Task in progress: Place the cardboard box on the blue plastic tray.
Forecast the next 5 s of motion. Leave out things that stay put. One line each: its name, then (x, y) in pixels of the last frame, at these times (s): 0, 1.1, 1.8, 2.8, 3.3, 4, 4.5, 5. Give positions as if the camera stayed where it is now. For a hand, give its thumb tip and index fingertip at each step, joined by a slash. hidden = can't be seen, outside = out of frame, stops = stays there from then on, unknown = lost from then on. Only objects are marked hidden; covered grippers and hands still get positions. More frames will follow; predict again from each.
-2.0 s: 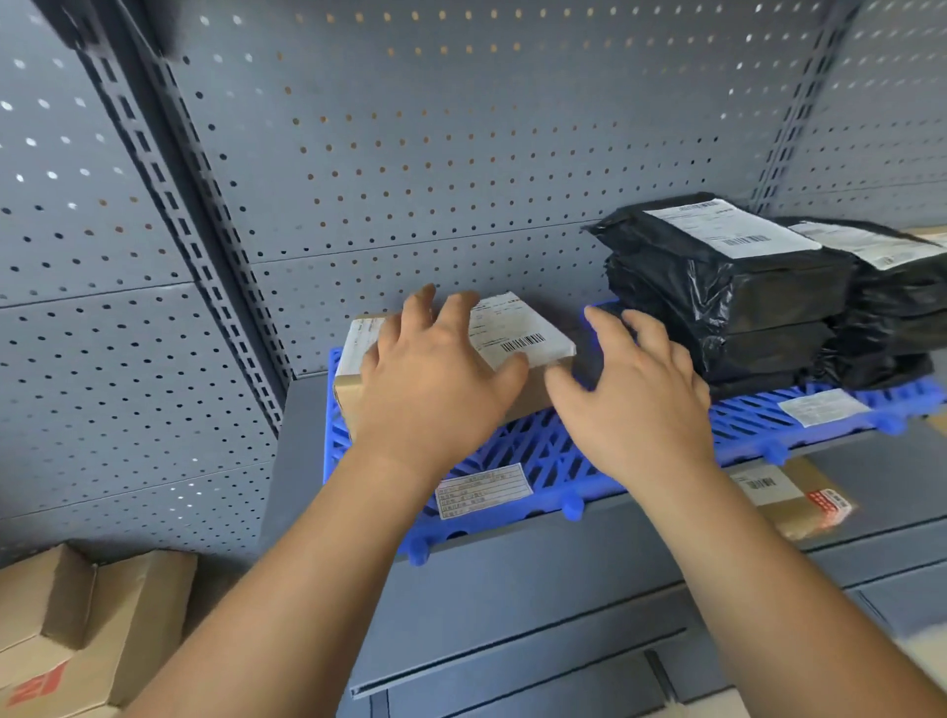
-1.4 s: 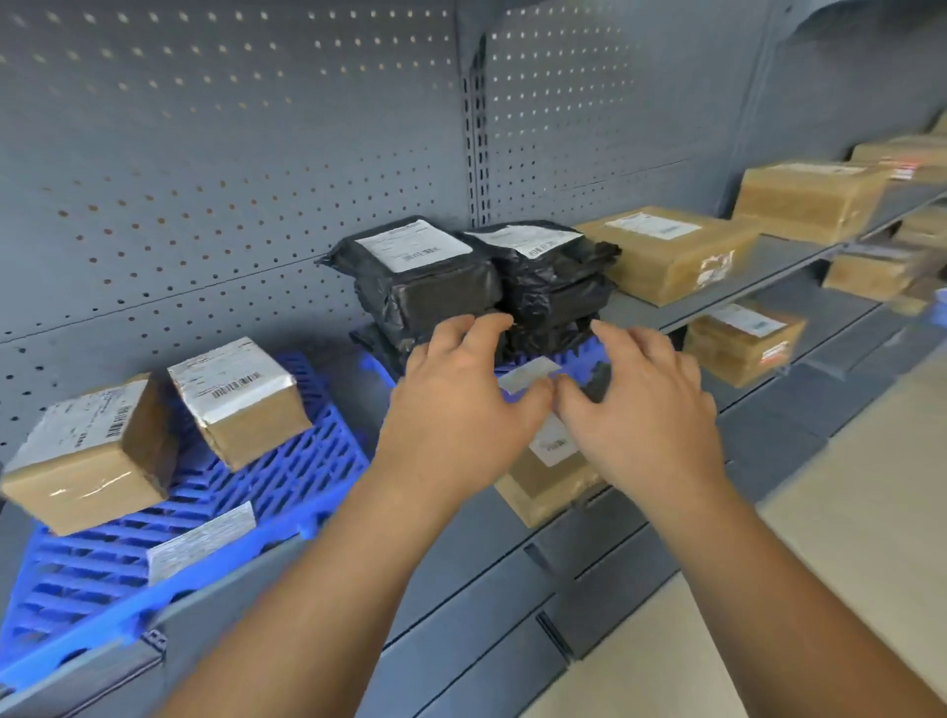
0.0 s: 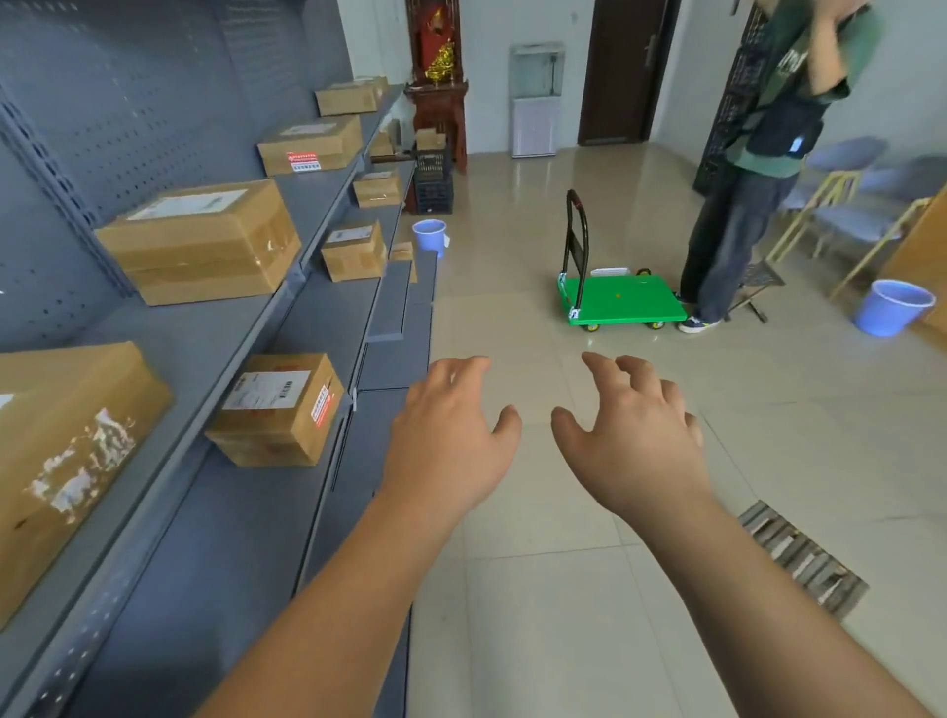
left hand: (510, 401)/(487, 352) (534, 226)/(522, 211) (519, 167)/(512, 158) (481, 132)/(473, 128) (481, 116)/(476, 114) (470, 99)/(465, 97) (456, 90)/(451, 87) (431, 71)/(423, 68)
right hand: (558, 407)/(590, 351) (556, 223)/(568, 205) (534, 167)/(546, 157) (498, 128)/(505, 127) (495, 117)/(500, 116) (479, 98)/(483, 96) (464, 90)/(467, 89) (437, 71)/(433, 69)

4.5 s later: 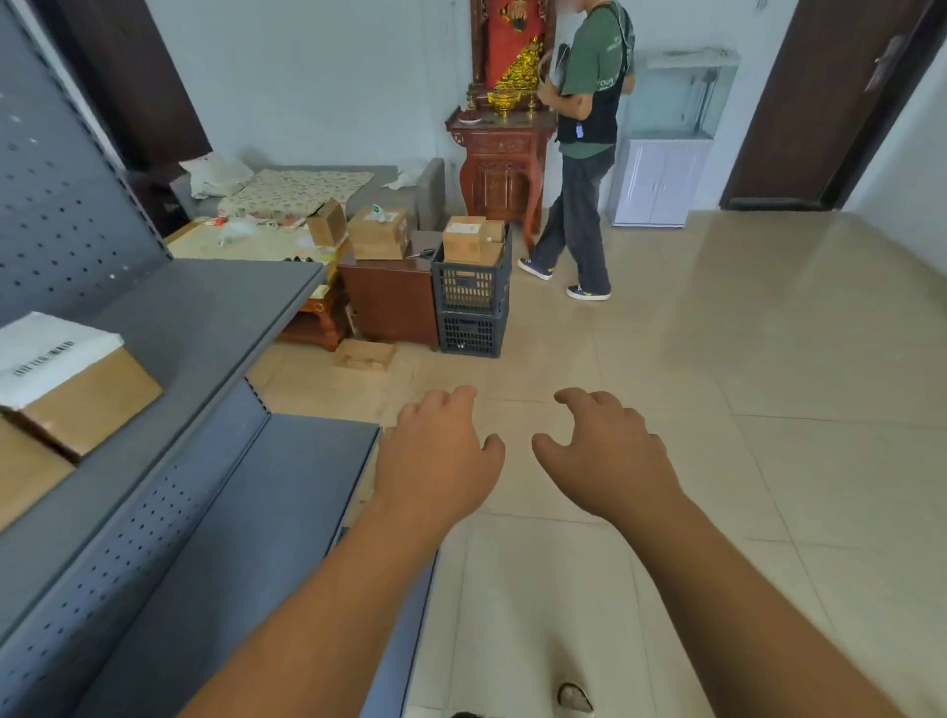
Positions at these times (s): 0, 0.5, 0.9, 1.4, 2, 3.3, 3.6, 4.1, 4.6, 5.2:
small cardboard box with label: (22, 471) (22, 471) (22, 471) (22, 471) outside outside outside hidden hidden hidden
small cardboard box with white top: (67, 380) (67, 380) (67, 380) (67, 380) (57, 354) (81, 382) (84, 520) outside hidden hidden
left hand: (494, 429)/(473, 386) (389, 288)/(353, 264) (237, 295)/(163, 266) outside (3, 396)/outside (117, 431)/outside (164, 577)/outside unknown
right hand: (540, 430)/(557, 390) (420, 279)/(415, 252) (258, 286)/(239, 246) (50, 368)/(34, 337) (31, 369)/(36, 358) (122, 374)/(41, 341) (158, 500)/(16, 485) unknown

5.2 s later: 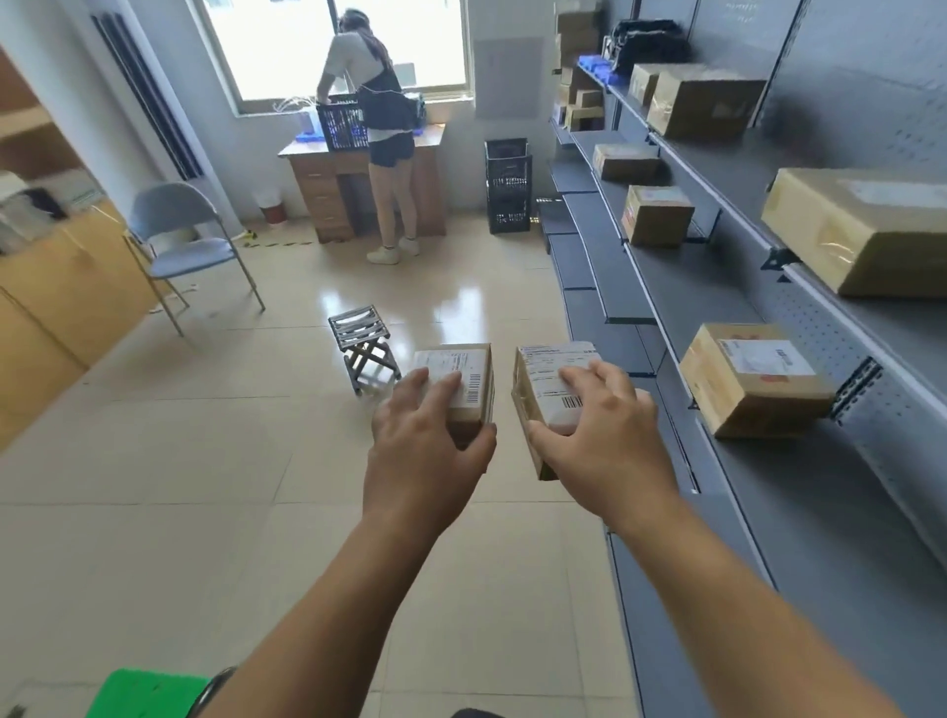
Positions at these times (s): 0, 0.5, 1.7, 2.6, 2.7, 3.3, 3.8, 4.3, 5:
small cardboard box with label: (454, 388) (447, 280) (474, 144) (487, 102) (489, 95) (483, 85) (486, 74) (499, 58) (527, 39)
small cardboard box with white top: (558, 397) (513, 282) (511, 138) (514, 99) (516, 90) (506, 79) (507, 70) (520, 56) (542, 35)
left hand: (491, 423)/(455, 369) (471, 295)/(449, 267) (490, 149)/(476, 137) (497, 106)/(489, 98) (500, 99)/(491, 91) (493, 88)/(485, 82) (493, 77)/(487, 71) (507, 61)/(501, 55) (530, 43)/(529, 37)
right hand: (530, 418)/(564, 363) (495, 293)/(519, 266) (501, 145)/(513, 133) (506, 103)/(516, 96) (509, 94)/(518, 87) (500, 83)/(508, 76) (500, 73)/(509, 67) (514, 59)/(522, 53) (536, 38)/(548, 31)

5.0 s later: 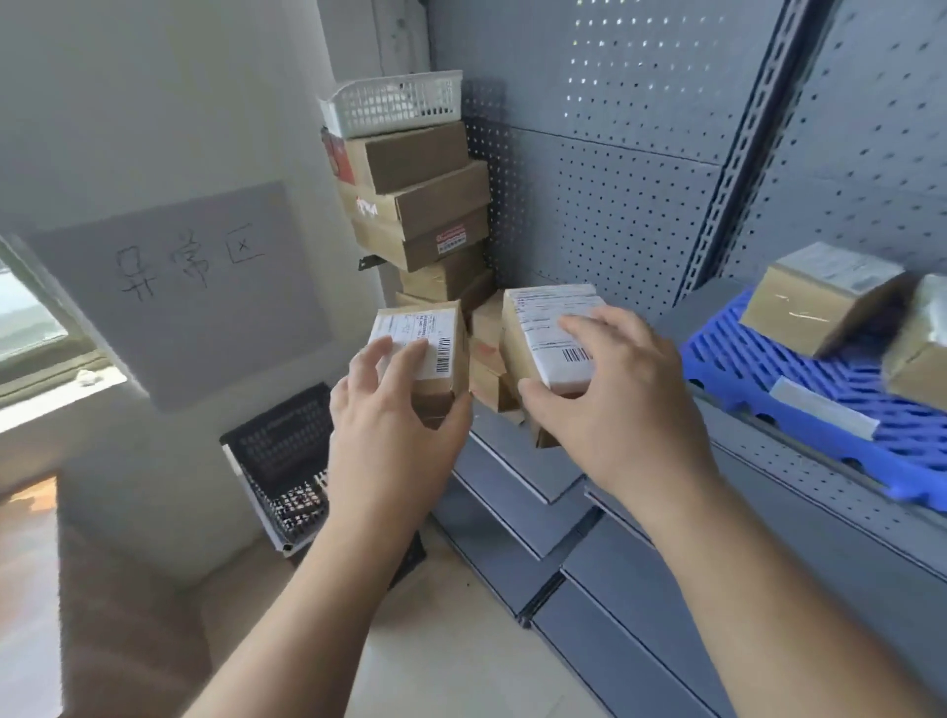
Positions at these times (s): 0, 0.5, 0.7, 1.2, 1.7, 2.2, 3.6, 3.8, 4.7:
small taped cardboard box with label: (821, 298) (821, 298) (821, 298) (821, 298) (821, 298) (821, 298) (804, 316) (820, 322) (835, 313)
small cardboard box with white top: (920, 348) (920, 348) (920, 348) (920, 348) (920, 348) (920, 348) outside outside outside
small cardboard box with label: (420, 352) (678, 207) (792, 195) (886, 179) (908, 205) (912, 200) (860, 238) (883, 245) (886, 228)
small cardboard box with white top: (553, 349) (901, 247) outside outside outside outside outside outside outside
left hand: (467, 391)/(427, 338) (708, 253)/(683, 190) (821, 240)/(799, 172) (916, 217)/(903, 159) outside/(931, 173) outside/(932, 165) (783, 211)/(838, 232) (798, 220)/(850, 241) (858, 256)/(870, 228)
right hand: (525, 377)/(563, 310) (863, 260)/outside outside outside outside outside outside outside outside

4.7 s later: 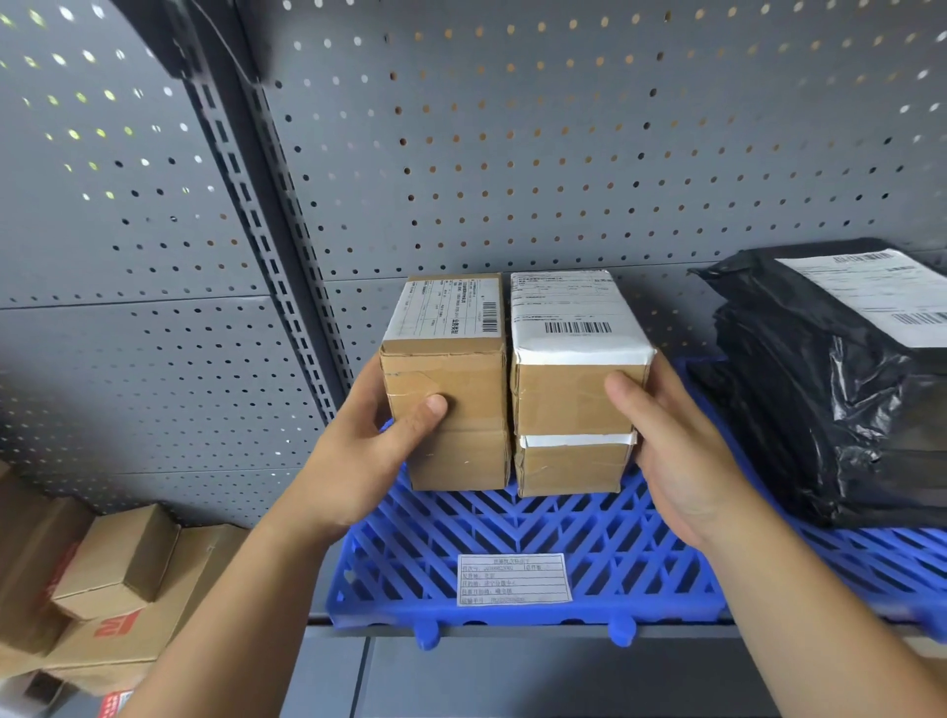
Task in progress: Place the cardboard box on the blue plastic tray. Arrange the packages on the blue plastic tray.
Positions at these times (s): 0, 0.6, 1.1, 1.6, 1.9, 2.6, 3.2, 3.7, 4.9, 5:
stack of black plastic packages: (840, 380) (840, 380) (840, 380) (840, 380) (840, 380) (840, 380) (840, 380) (840, 380) (840, 380) outside
left hand: (440, 401)/(436, 349) (444, 408)/(437, 358) (446, 418)/(434, 368) (464, 414)/(438, 375) (468, 430)/(435, 374) (482, 526)/(422, 455) (696, 660)/(645, 557) outside (774, 344)/(773, 355) (764, 335)/(779, 342)
right hand: (603, 382)/(599, 323) (577, 394)/(589, 330) (551, 449)/(594, 341) (572, 409)/(605, 325) (603, 413)/(649, 315) (658, 511)/(706, 391) (858, 682)/(841, 573) outside outside outside

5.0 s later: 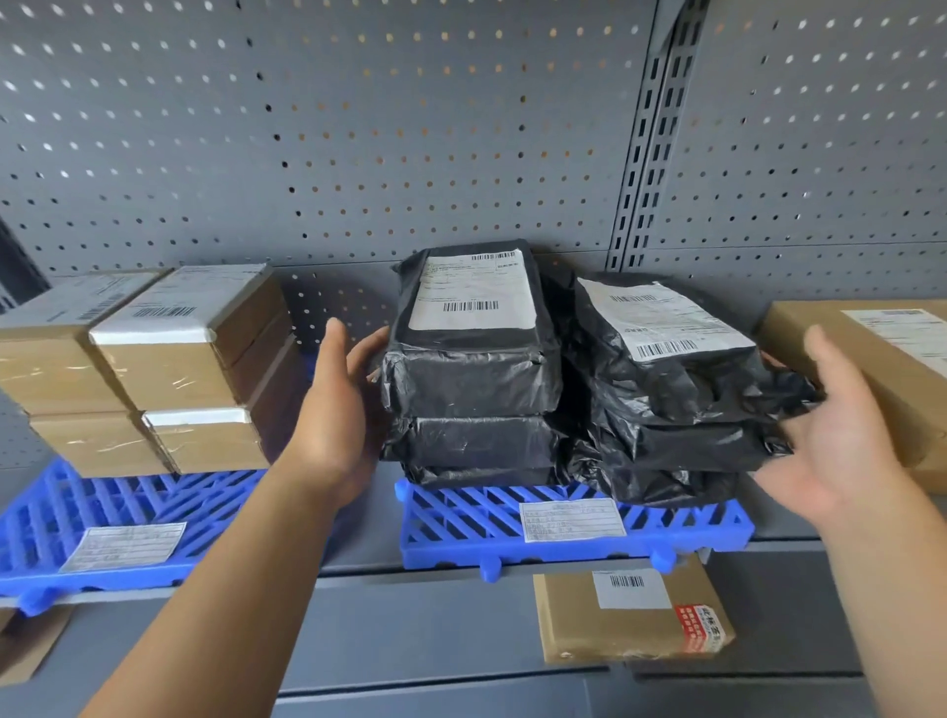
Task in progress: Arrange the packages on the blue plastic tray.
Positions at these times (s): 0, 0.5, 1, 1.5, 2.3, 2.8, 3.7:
stack of black plastic packages: (574, 376) (549, 373) (539, 371) (543, 369) (535, 370) (537, 370) (548, 368)
left hand: (335, 321)/(400, 329) (434, 316)/(492, 326) (441, 315)/(496, 321) (479, 452)/(446, 369) (483, 468)/(463, 404) (476, 379)/(429, 290) (475, 383)/(425, 292)
right hand: (802, 324)/(718, 344) (691, 343)/(666, 352) (678, 343)/(638, 348) (656, 427)/(679, 297) (643, 410)/(669, 307) (642, 330)/(636, 288) (636, 335)/(639, 282)

